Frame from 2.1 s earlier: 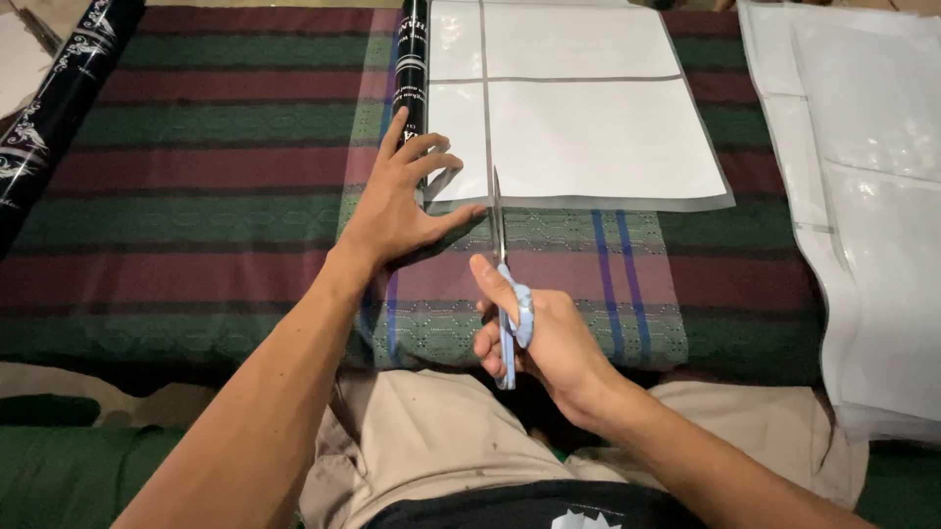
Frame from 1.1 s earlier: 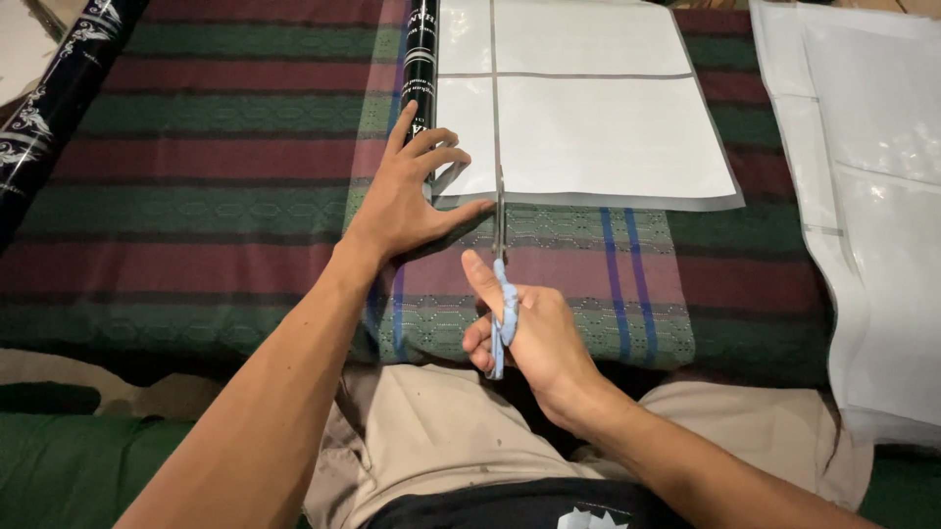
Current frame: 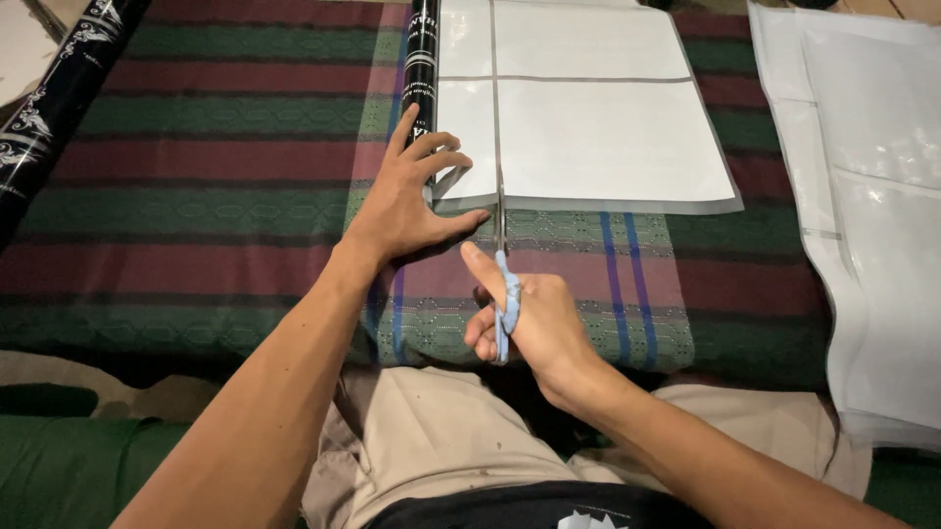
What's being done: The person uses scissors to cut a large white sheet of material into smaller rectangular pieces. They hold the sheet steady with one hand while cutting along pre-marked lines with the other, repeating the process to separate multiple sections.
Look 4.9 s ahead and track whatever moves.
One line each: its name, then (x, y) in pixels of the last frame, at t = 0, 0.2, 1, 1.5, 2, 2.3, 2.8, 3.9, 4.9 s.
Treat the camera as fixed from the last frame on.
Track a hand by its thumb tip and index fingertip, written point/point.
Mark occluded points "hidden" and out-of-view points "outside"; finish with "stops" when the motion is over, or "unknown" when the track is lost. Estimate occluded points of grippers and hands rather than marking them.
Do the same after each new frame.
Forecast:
scissors with light blue handles: (501, 257) (502, 257) (501, 245) (501, 233) (503, 223) (503, 223) (503, 217) (504, 208) (503, 206)
right hand: (466, 247)/(470, 301) (467, 246)/(471, 299) (465, 238)/(474, 290) (466, 225)/(477, 274) (475, 212)/(480, 259) (466, 215)/(479, 264) (474, 208)/(481, 256) (467, 204)/(483, 249) (468, 199)/(480, 247)

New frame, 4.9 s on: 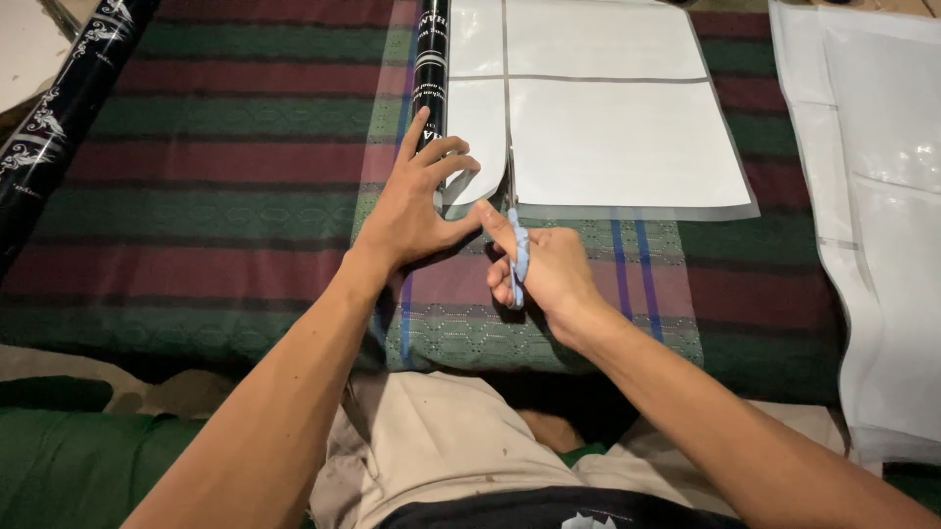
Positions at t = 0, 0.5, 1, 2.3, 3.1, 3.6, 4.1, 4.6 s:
scissors with light blue handles: (513, 213) (511, 206) (510, 201) (512, 162) (510, 171) (507, 172) (507, 153) (508, 138)
left hand: (481, 214)/(478, 175) (475, 207)/(477, 176) (465, 200)/(469, 176) (462, 202)/(440, 202) stops
right hand: (478, 207)/(489, 253) (473, 196)/(485, 247) (473, 190)/(485, 247) (484, 136)/(494, 202) (476, 147)/(487, 207) (473, 145)/(484, 205) (477, 133)/(490, 189) (478, 122)/(491, 170)

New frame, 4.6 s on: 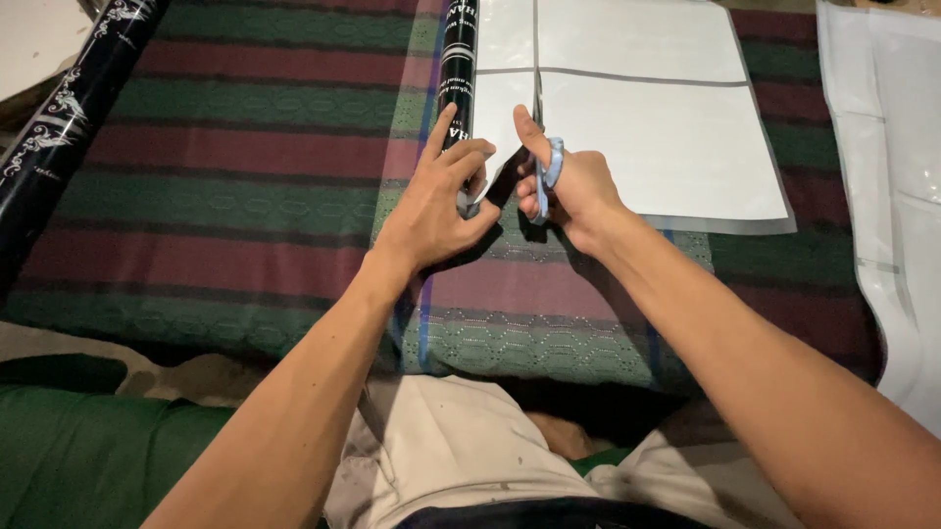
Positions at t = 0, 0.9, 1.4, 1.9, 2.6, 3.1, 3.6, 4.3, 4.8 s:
scissors with light blue handles: (541, 137) (538, 126) (537, 115) (539, 104) (541, 92) (571, 131) (640, 46) (673, 125) (680, 133)
white sheet with grey grid lines: (620, 87) (616, 88) (614, 85) (615, 83) (615, 79) (627, 62) (636, 52) (645, 73) (650, 80)
slim black roll with white lettering: (457, 69) (455, 74) (454, 71) (456, 70) (456, 68) (462, 58) (463, 32) (464, 76) (464, 80)
left hand: (489, 206)/(470, 201) (486, 208)/(466, 204) (486, 202)/(470, 202) (486, 202)/(470, 203) (487, 203)/(469, 202) (484, 137)/(491, 137) (487, 109)/(474, 91) (479, 174)/(479, 137) (477, 178)/(479, 141)
right hand: (512, 119)/(520, 169) (507, 110)/(521, 157) (508, 86)/(514, 128) (509, 74)/(514, 116) (510, 64)/(518, 96) (532, 148)/(568, 177) (592, 108)/(662, 68) (619, 170)/(692, 144) (618, 178)/(696, 158)

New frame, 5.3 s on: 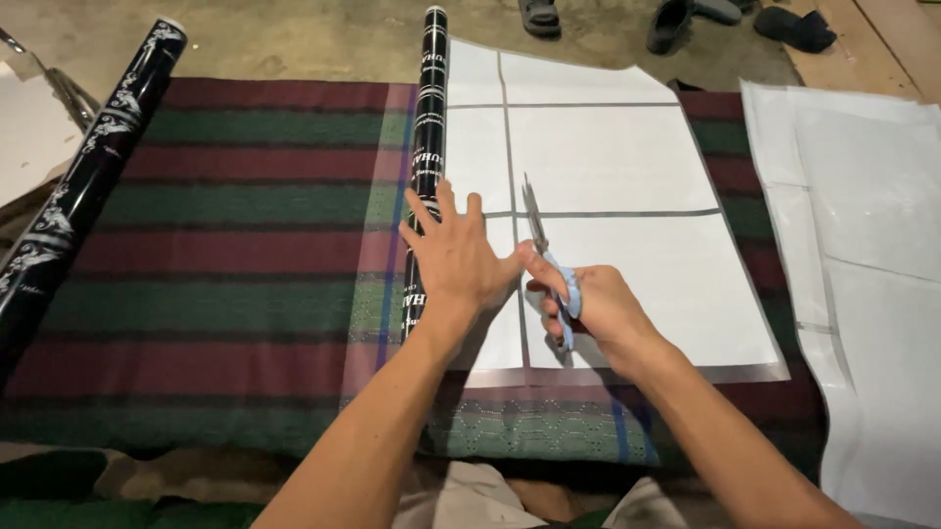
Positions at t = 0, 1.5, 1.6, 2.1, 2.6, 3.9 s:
scissors with light blue handles: (547, 257) (513, 229) (512, 227) (509, 209) (508, 199) (507, 181)
left hand: (529, 247)/(472, 204) (486, 242)/(483, 249) (487, 242)/(483, 250) (489, 236)/(483, 247) (491, 233)/(481, 249) (484, 239)/(476, 253)
right hand: (520, 250)/(522, 296) (487, 213)/(502, 258) (486, 213)/(497, 257) (479, 191)/(498, 243) (485, 177)/(494, 233) (480, 160)/(491, 211)

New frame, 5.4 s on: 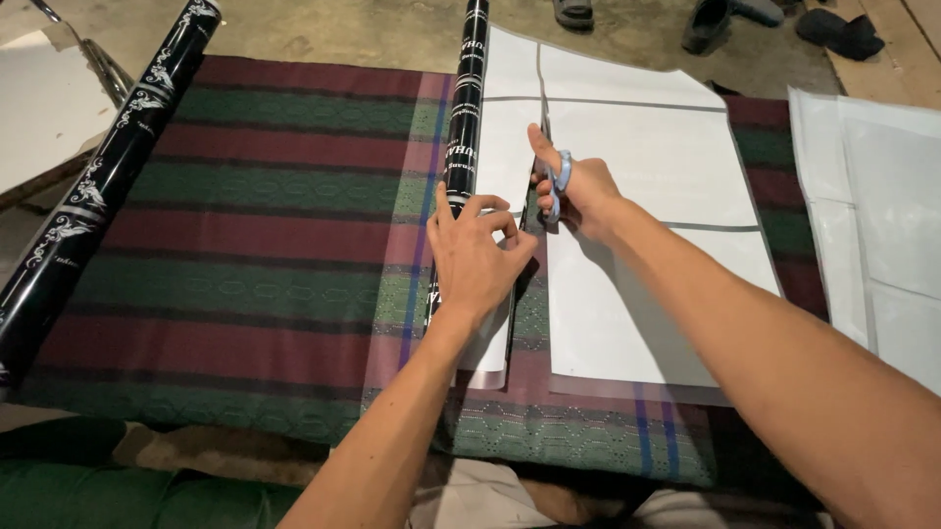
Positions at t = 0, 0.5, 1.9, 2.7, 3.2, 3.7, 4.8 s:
scissors with light blue handles: (550, 151) (550, 155) (645, 231) (574, 219) (554, 187) (551, 187) (551, 167)
white sheet with grey grid lines: (620, 197) (621, 197) (625, 237) (626, 228) stops
slim black roll with white lettering: (460, 179) (460, 180) (446, 225) (458, 217) stops
left hand: (519, 239)/(510, 255) (517, 240)/(508, 255) (462, 291)/(471, 262) (532, 226)/(498, 223) (525, 218)/(500, 233) stops
right hand: (525, 129)/(532, 180) (524, 143)/(533, 182) (595, 271)/(663, 277) (556, 190)/(554, 246) (534, 159)/(533, 211) (523, 168)/(534, 213) (525, 144)/(533, 195)

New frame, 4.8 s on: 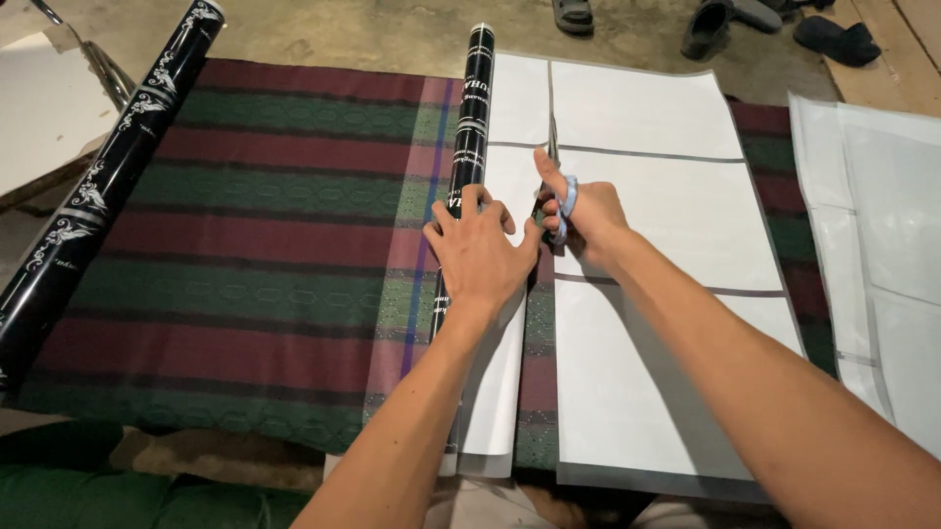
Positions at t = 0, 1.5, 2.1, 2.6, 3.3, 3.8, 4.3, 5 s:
scissors with light blue handles: (557, 172) (557, 142) (558, 138) (645, 158) (663, 219) (671, 208) (626, 215) (587, 206)
white sheet with grey grid lines: (631, 232) (629, 226) (631, 224) (634, 227) (641, 279) stops
slim black roll with white lettering: (463, 220) (462, 220) (463, 218) (462, 218) (463, 267) stops
left hand: (526, 225)/(507, 244) (525, 230)/(507, 244) (524, 230)/(508, 244) (534, 225)/(506, 239) (478, 288)/(490, 264) (564, 248)/(510, 247) (569, 252)/(518, 228) (547, 239)/(513, 242)
right hand: (531, 148)/(538, 200) (533, 117)/(540, 169) (535, 113)/(543, 165) (614, 204)/(659, 194) (607, 253)/(681, 250) (618, 249)/(692, 246) (589, 230)/(607, 255) (576, 183)/(568, 236)

